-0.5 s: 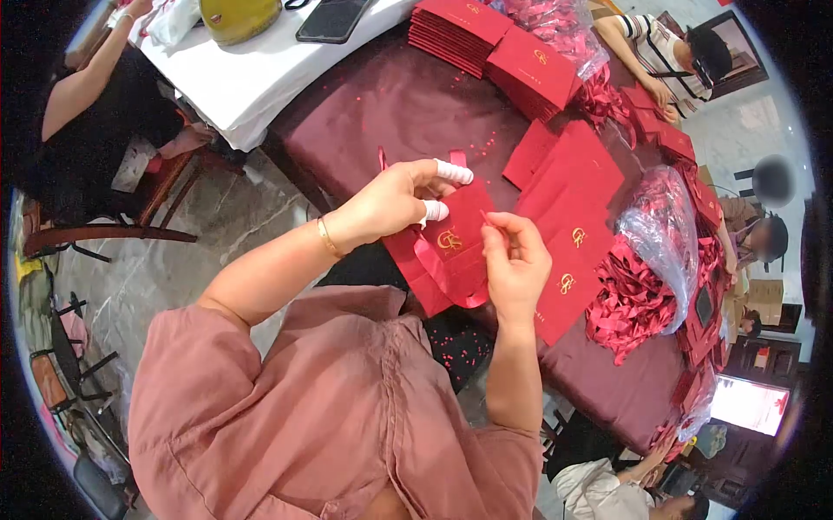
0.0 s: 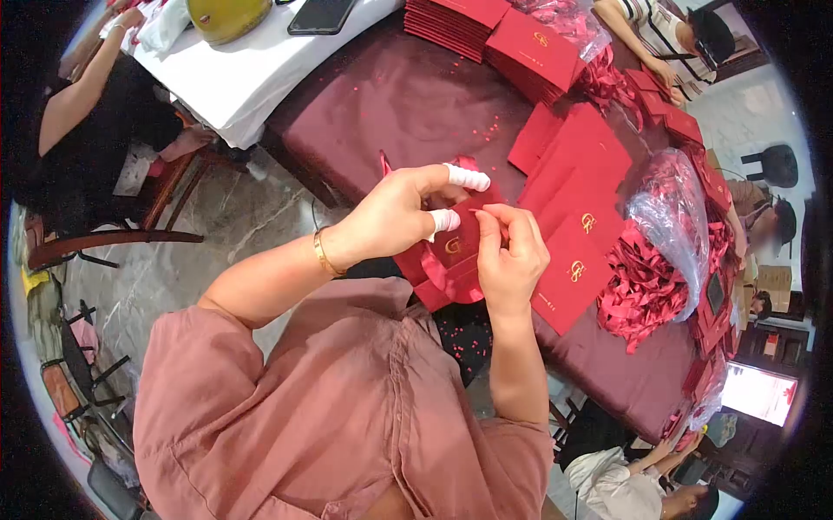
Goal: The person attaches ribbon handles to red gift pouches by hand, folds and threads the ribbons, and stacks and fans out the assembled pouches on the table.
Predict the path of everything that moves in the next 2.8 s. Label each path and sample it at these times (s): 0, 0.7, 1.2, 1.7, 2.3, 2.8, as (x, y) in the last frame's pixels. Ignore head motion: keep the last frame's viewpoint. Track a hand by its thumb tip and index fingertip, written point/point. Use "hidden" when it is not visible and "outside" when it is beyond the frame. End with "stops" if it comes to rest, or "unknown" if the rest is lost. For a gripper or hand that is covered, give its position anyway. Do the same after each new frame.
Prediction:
red gift pouch with ribbon handles: (452, 252) (450, 285) (460, 266) (492, 245) (503, 255) (484, 223)
left hand: (453, 222)/(481, 182) (446, 238)/(496, 208) (460, 241)/(473, 157) (463, 223)/(475, 143) (468, 236)/(485, 154) (441, 198)/(448, 106)
right hand: (483, 214)/(490, 211) (467, 218)/(476, 220) (486, 217)/(490, 210) outside unknown

